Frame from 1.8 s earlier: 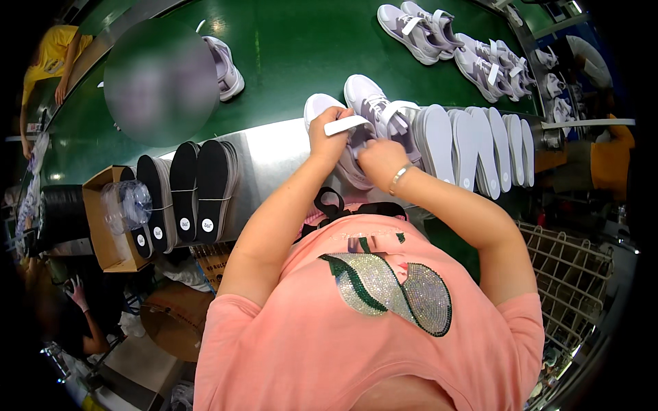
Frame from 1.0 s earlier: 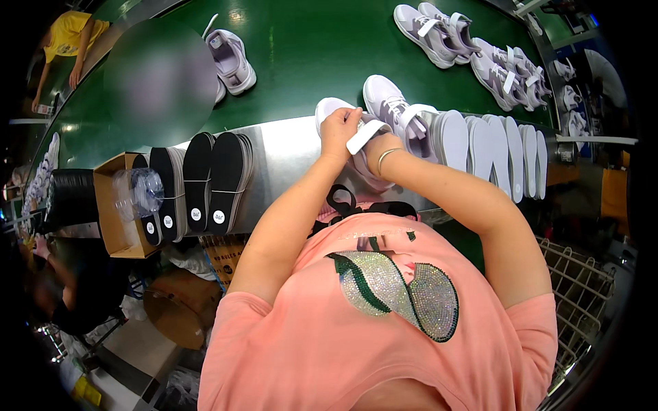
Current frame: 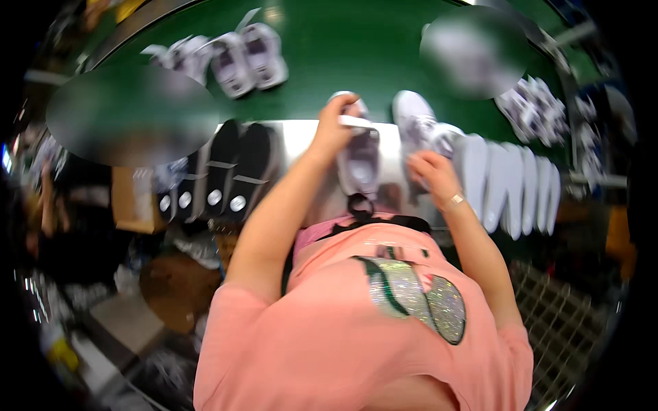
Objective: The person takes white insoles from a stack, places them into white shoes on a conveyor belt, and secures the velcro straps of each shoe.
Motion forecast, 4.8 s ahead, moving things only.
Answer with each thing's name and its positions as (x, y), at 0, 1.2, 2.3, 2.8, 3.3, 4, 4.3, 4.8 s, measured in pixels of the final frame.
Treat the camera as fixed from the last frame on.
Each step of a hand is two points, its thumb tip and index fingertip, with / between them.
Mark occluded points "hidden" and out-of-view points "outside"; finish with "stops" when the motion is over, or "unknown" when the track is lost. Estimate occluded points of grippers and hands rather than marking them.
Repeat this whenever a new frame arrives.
white and lilac sneaker: (419, 134) (399, 143) (410, 156) stops
white insole: (473, 177) (492, 182) (436, 176) (423, 170) (425, 174) (428, 180) (419, 177) (403, 172)
left hand: (358, 108)/(358, 102) (416, 162)/(421, 118) (423, 142)/(415, 139) (425, 141)/(418, 139) (426, 139)/(419, 135) (431, 140)/(425, 140) (449, 146)/(433, 112) (147, 135)/(141, 129)
right hand: (412, 158)/(410, 168) (481, 189)/(498, 187) (442, 202)/(452, 183) (424, 176)/(428, 177) (424, 176)/(428, 172) (429, 157)/(427, 166) (456, 165)/(450, 171) (449, 181)/(448, 175)

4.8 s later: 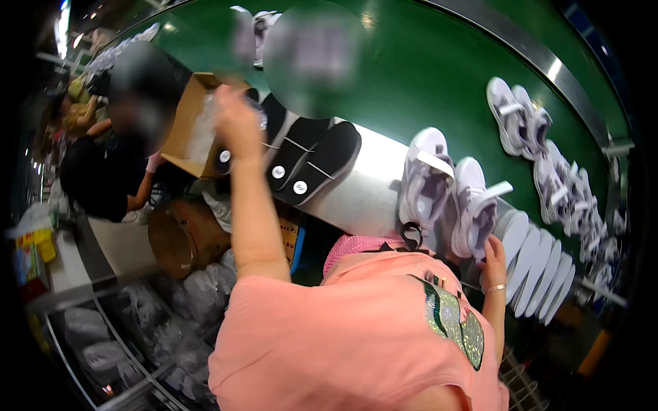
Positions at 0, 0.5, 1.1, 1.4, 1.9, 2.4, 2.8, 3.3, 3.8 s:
white and lilac sneaker: (424, 183) (422, 163) (386, 65) (385, 74) stops
white and lilac sneaker: (472, 208) (452, 183) (417, 78) stops
white and lilac sneaker: (506, 116) (506, 116) (495, 112) (484, 126) (459, 177) (457, 189) (456, 188) (459, 189) (463, 191)
white and lilac sneaker: (532, 121) (532, 121) (524, 113) (516, 127) (510, 197) stops
white insole: (454, 219) (441, 208) (418, 82) (418, 82) (418, 82) (418, 82) hidden hidden hidden
white insole: (521, 240) (521, 240) (521, 240) (521, 240) (521, 240) (519, 247) (512, 239) (501, 227) (487, 212)
left hand: (238, 92)/(232, 84) (438, 206)/(446, 165) (415, 110)/(411, 88) (456, 165)/(454, 153) (464, 203)/(472, 187) (475, 170)/(475, 167) (479, 171)/(477, 171) stops
right hand: (488, 241)/(488, 235) (442, 226)/(447, 223) (510, 150)/(518, 138) (496, 154)/(502, 151) (483, 242)/(494, 228) (511, 253)/(520, 254) (492, 247)/(493, 241) (475, 228)/(477, 221) (485, 242)/(488, 237)

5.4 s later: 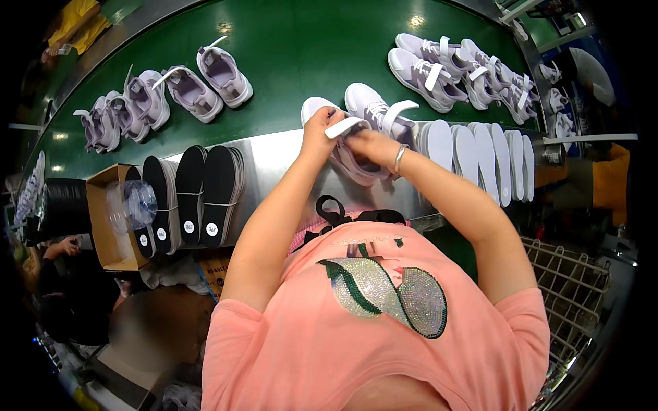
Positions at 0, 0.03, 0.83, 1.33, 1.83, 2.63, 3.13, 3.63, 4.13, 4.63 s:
white and lilac sneaker: (382, 122) (382, 122) (382, 122) (382, 122) (389, 141) (394, 148) (399, 148) (402, 148) (410, 151) (412, 147)
white insole: hidden hidden hidden (470, 163) (478, 161) (419, 164) (422, 168) (425, 171) (427, 175) hidden
left hand: (342, 113)/(342, 116) (344, 114)/(344, 117) (227, 141)/(223, 134) (319, 133)/(302, 97) (397, 124)/(386, 115) (397, 130)/(389, 120) (403, 129)/(395, 121) (407, 130)/(398, 122) (416, 133)/(406, 126) (445, 150)/(430, 115)
right hand: (349, 144)/(349, 151) (349, 132)/(345, 143) (410, 158)/(410, 153) (431, 162)/(439, 149) (470, 171)/(478, 172) (434, 190)/(437, 184) (407, 173)/(407, 169) (420, 179)/(419, 174) (421, 144)/(412, 154) (449, 156)/(444, 164)

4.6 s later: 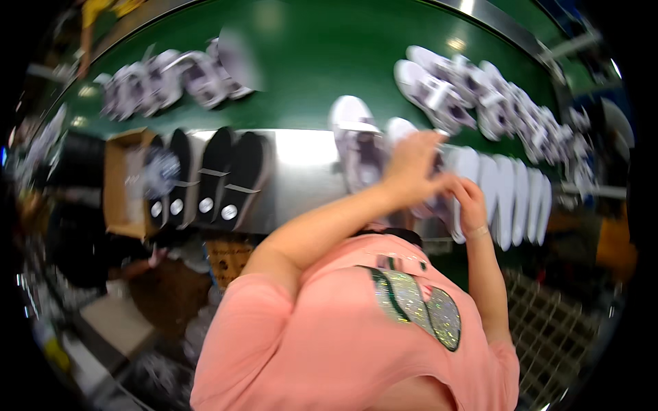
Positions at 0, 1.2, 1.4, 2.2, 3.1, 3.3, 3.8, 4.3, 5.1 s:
white and lilac sneaker: (357, 142) (323, 88) (290, 37) hidden (265, 59) stops
white and lilac sneaker: (414, 166) (362, 116) (323, 57) (310, 65) stops
white and lilac sneaker: (430, 98) (430, 98) (430, 98) (407, 143) (408, 167) (405, 162) (404, 166) (397, 167) (393, 167)
white and lilac sneaker: (444, 74) (444, 74) (444, 74) (447, 123) (453, 167) stops
white insole: hidden (354, 136) (326, 65) hidden hidden hidden hidden hidden hidden
white insole: hidden (476, 184) (476, 184) (476, 184) (474, 180) (476, 186) (499, 167) (409, 178) hidden
left hand: (448, 176)/(439, 137) (340, 111)/(334, 75) (323, 38)/(314, 18) (553, 251)/(568, 222) (416, 198)/(402, 159) (425, 182)/(423, 164) (423, 159)/(418, 152) (410, 144)/(410, 146) (410, 144)/(407, 147)
right hand: (453, 182)/(446, 189) (439, 147)/(442, 137) (455, 116)/(460, 104) (427, 152)/(430, 152) (461, 191)/(474, 189) (467, 194)/(479, 191) (489, 193)/(494, 193) (408, 185)/(411, 180) (405, 191)/(405, 189)

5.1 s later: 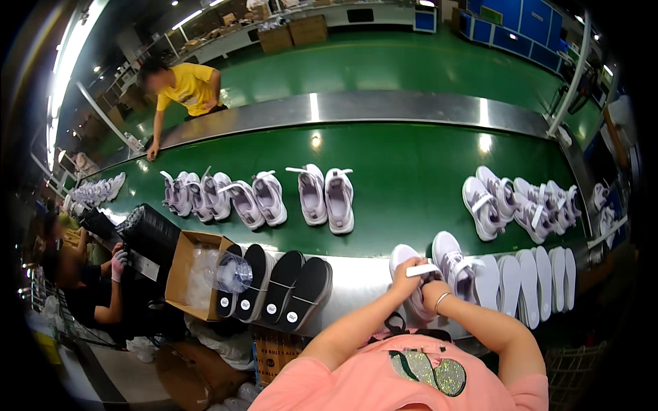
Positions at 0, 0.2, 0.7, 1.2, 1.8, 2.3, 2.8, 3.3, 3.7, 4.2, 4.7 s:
white and lilac sneaker: (412, 282) (413, 282) (409, 282) (412, 282) (392, 274) stops
white and lilac sneaker: (454, 267) (454, 267) (454, 267) (454, 267) (454, 267) (454, 267) (454, 267) (433, 269) (436, 282) stops
white insole: hidden hidden hidden hidden hidden hidden (507, 291) (507, 276) (474, 313) (456, 300) (452, 299)
left hand: (425, 261)/(425, 264) (425, 260)/(425, 264) (421, 264)/(419, 267) (424, 261)/(421, 266) (423, 292)/(424, 284) (180, 273)/(179, 269) (364, 267)/(359, 251) (439, 271)/(438, 256) (452, 268)/(446, 259) (453, 270)/(444, 268) (451, 272)/(443, 270)
right hand: (425, 301)/(426, 299) (421, 301)/(420, 295) (426, 316)/(430, 316) (419, 280)/(416, 284) (429, 296)/(428, 293) (467, 305)/(470, 295) (457, 303)/(461, 292) (499, 289)/(512, 284) (476, 307)/(473, 316) (463, 322)/(472, 309) (441, 300)/(444, 297)

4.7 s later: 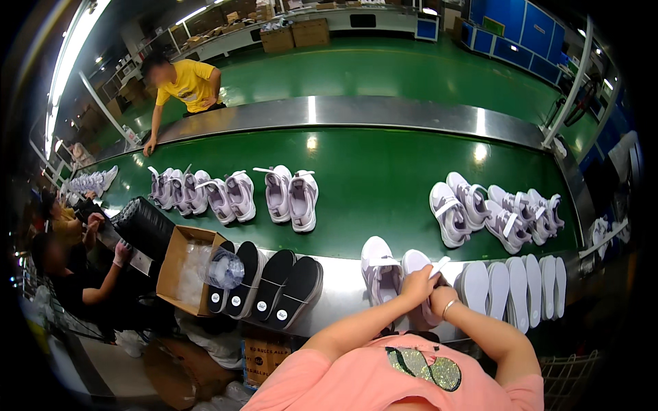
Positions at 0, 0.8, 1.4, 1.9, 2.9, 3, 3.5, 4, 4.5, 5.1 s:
white and lilac sneaker: (381, 274) (381, 274) (381, 274) (381, 274) (341, 203) (329, 186) (325, 193) stops
white and lilac sneaker: (423, 287) (426, 287) (423, 285) (415, 294) (371, 214) (357, 196) stops
white and lilac sneaker: (449, 214) (449, 214) (449, 214) (449, 214) (449, 214) (449, 214) (430, 205) (419, 275) (435, 283) (423, 283)
white and lilac sneaker: (469, 200) (469, 200) (469, 200) (469, 200) (469, 200) (469, 200) (452, 196) (447, 269) stops
white insole: (439, 302) (433, 301) (431, 298) (408, 274) (368, 230) (356, 210) (356, 206) hidden hidden hidden
white insole: hidden (480, 285) (480, 285) (480, 285) (480, 285) (480, 285) (480, 285) (480, 285) (484, 285) (449, 296)
left hand: (439, 275)/(431, 273) (436, 271)/(430, 270) (433, 264)/(429, 268) (397, 280)/(398, 274) (359, 220)/(351, 193) (349, 202)/(337, 176) (401, 249)/(395, 241) (426, 301)/(422, 271) (421, 267)/(419, 264) (419, 264)/(419, 263)
right hand: (428, 302)/(431, 300) (439, 325)/(440, 319) (448, 283)/(441, 291) (452, 297)/(447, 293) (447, 251)/(452, 238) (445, 240)/(451, 227) (443, 240)/(450, 234) (428, 320)/(432, 303) (471, 301)/(486, 293) (456, 315)/(459, 315)

